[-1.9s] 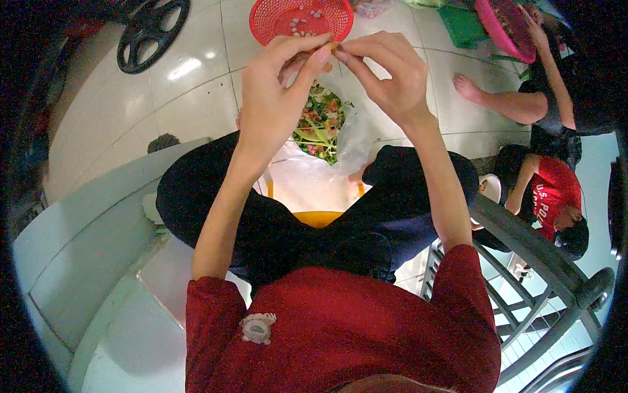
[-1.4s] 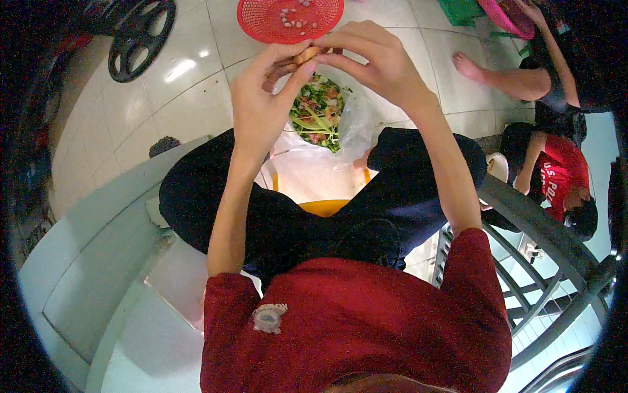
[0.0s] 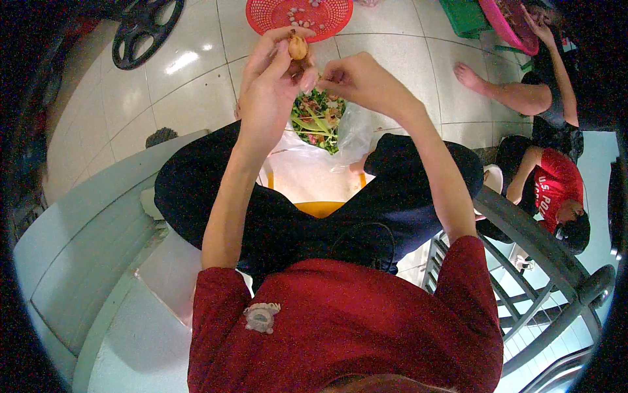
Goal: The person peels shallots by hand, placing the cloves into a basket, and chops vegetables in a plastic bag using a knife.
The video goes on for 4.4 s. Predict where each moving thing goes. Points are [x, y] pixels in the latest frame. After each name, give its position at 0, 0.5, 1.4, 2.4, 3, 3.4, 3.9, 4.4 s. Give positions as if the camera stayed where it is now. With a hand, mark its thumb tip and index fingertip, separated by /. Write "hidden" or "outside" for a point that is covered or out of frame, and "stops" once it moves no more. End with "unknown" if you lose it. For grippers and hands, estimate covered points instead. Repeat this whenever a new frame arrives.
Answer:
small golden shallot: [297, 47] [301, 48] [314, 45] [317, 48] [306, 40] [301, 39] [317, 51] [314, 55]
left hand: [284, 44]/[300, 31] [280, 41]/[298, 48] [308, 46]/[311, 54] [319, 55]/[312, 39] [306, 47]/[304, 35] [292, 39]/[302, 33] [317, 48]/[313, 53] [305, 45]/[311, 60]
right hand: [321, 88]/[320, 79] [319, 52]/[318, 38] [324, 53]/[328, 41] [339, 40]/[335, 40] [347, 45]/[345, 47] [325, 80]/[326, 75] [334, 55]/[324, 40] [321, 59]/[323, 47]

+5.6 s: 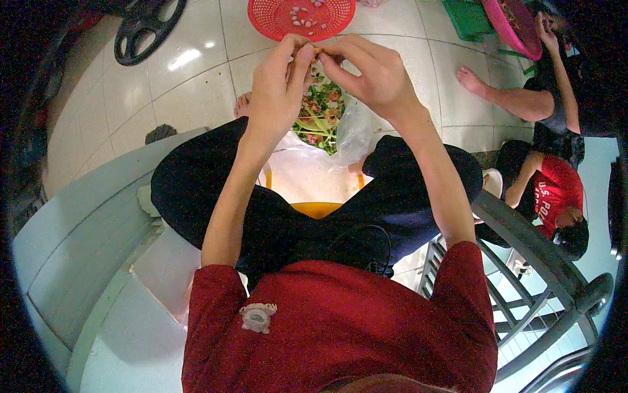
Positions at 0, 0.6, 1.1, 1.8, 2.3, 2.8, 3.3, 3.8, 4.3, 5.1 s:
small golden shallot: [315, 50] [319, 47] [311, 49] [319, 45] [311, 39] [311, 42] [313, 40] [317, 43] [316, 45] [287, 51]
left hand: [312, 51]/[309, 53] [316, 53]/[312, 50] [303, 44]/[308, 54] [316, 52]/[312, 53] [310, 48]/[308, 47] [306, 45]/[304, 32] [314, 50]/[315, 29] [314, 53]/[318, 35] [303, 45]/[312, 38] [273, 38]/[287, 31]
right hand: [323, 64]/[326, 51] [328, 57]/[327, 43] [320, 52]/[325, 38] [321, 56]/[325, 42] [320, 44]/[316, 37] [321, 42]/[320, 38] [320, 49]/[326, 37] [331, 45]/[343, 12] [333, 42]/[332, 31] [336, 96]/[327, 81]

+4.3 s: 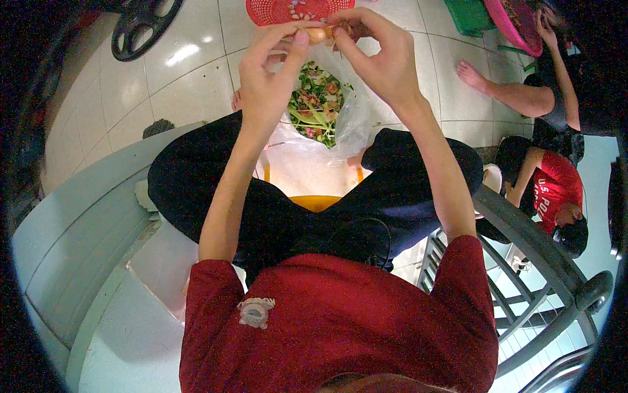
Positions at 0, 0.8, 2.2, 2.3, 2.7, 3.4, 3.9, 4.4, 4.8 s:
small golden shallot: [316, 35] [286, 42] [314, 36] [316, 38] [300, 32] [295, 30] [294, 32] [260, 26] [264, 29]
left hand: [303, 35]/[312, 28] [272, 29]/[287, 22] [306, 39]/[295, 17] [305, 39]/[294, 16] [287, 32]/[283, 16] [302, 36]/[278, 15] [305, 35]/[305, 28] [249, 26]/[259, 26] [257, 32]/[260, 30]
right hand: [334, 33]/[332, 21] [335, 88]/[327, 73] [324, 37]/[325, 34] [327, 36]/[323, 32] [324, 51]/[320, 44] [320, 36]/[320, 24] [320, 36]/[324, 18] [491, 49]/[411, 1] [235, 196]/[131, 191]

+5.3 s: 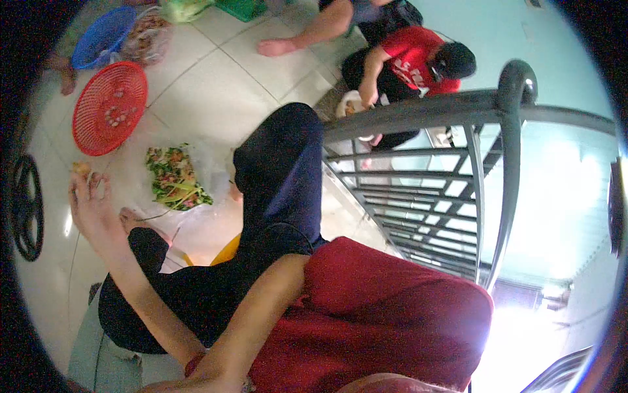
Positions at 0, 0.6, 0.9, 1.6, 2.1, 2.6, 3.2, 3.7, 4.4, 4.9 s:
small golden shallot: [81, 169] [81, 165] [83, 162] [82, 163] [81, 164] [72, 163] [89, 155] [97, 150] [100, 149] [80, 161]
left hand: [79, 179]/[81, 168] [79, 176]/[84, 162] [91, 167]/[95, 155] [86, 172]/[87, 160] [74, 171]/[81, 164] [69, 173]/[72, 163] [95, 158]/[87, 155] [101, 155]/[97, 158] [107, 154]/[103, 157] [83, 170]/[72, 162]

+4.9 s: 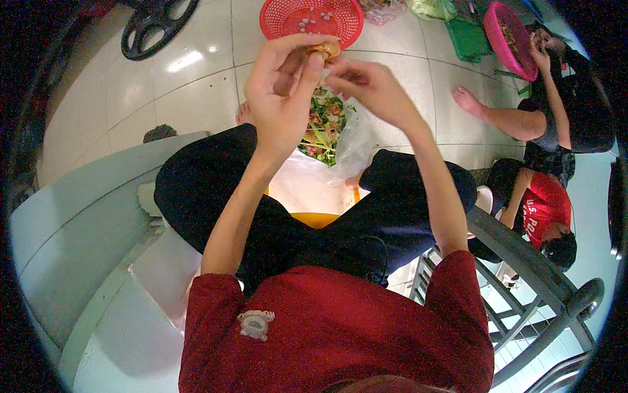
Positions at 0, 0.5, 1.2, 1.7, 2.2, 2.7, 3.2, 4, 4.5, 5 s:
small golden shallot: [327, 49] [317, 49] [324, 61] [326, 67] [330, 66] [339, 63] [346, 64] [307, 48] [318, 52] [336, 60]
left hand: [321, 58]/[316, 38] [311, 52]/[314, 39] [314, 45]/[326, 63] [320, 47]/[325, 71] [326, 51]/[327, 64] [336, 62]/[334, 62] [355, 80]/[339, 59] [304, 49]/[322, 49] [305, 49]/[332, 52] [326, 57]/[340, 70]
right hand: [331, 82]/[331, 81] [331, 81]/[338, 67] [347, 77]/[340, 64] [343, 79]/[343, 67] [343, 78]/[343, 68] [348, 72]/[346, 56] [357, 59]/[358, 50] [345, 94]/[341, 89] [340, 64]/[343, 53] [351, 66]/[354, 58]

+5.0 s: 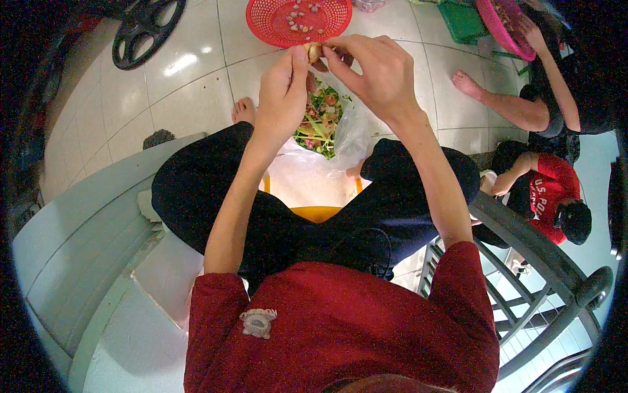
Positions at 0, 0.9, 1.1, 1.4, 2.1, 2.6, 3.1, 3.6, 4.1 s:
small golden shallot: [313, 51] [299, 47] [301, 43] [310, 45] [318, 46] [306, 53] [312, 61] [309, 64] [287, 51]
left hand: [301, 50]/[320, 61] [287, 44]/[318, 52] [295, 42]/[316, 44] [301, 45]/[317, 47] [319, 54]/[323, 49] [307, 61]/[304, 57] [309, 62]/[304, 66] [289, 53]/[317, 76] [266, 46]/[304, 68]
right hand: [328, 56]/[331, 48] [334, 74]/[339, 66] [323, 80]/[331, 73] [314, 68]/[326, 51] [324, 58]/[329, 50] [310, 62]/[320, 59] [315, 65]/[322, 62] [330, 61]/[326, 72] [326, 68]/[334, 77]

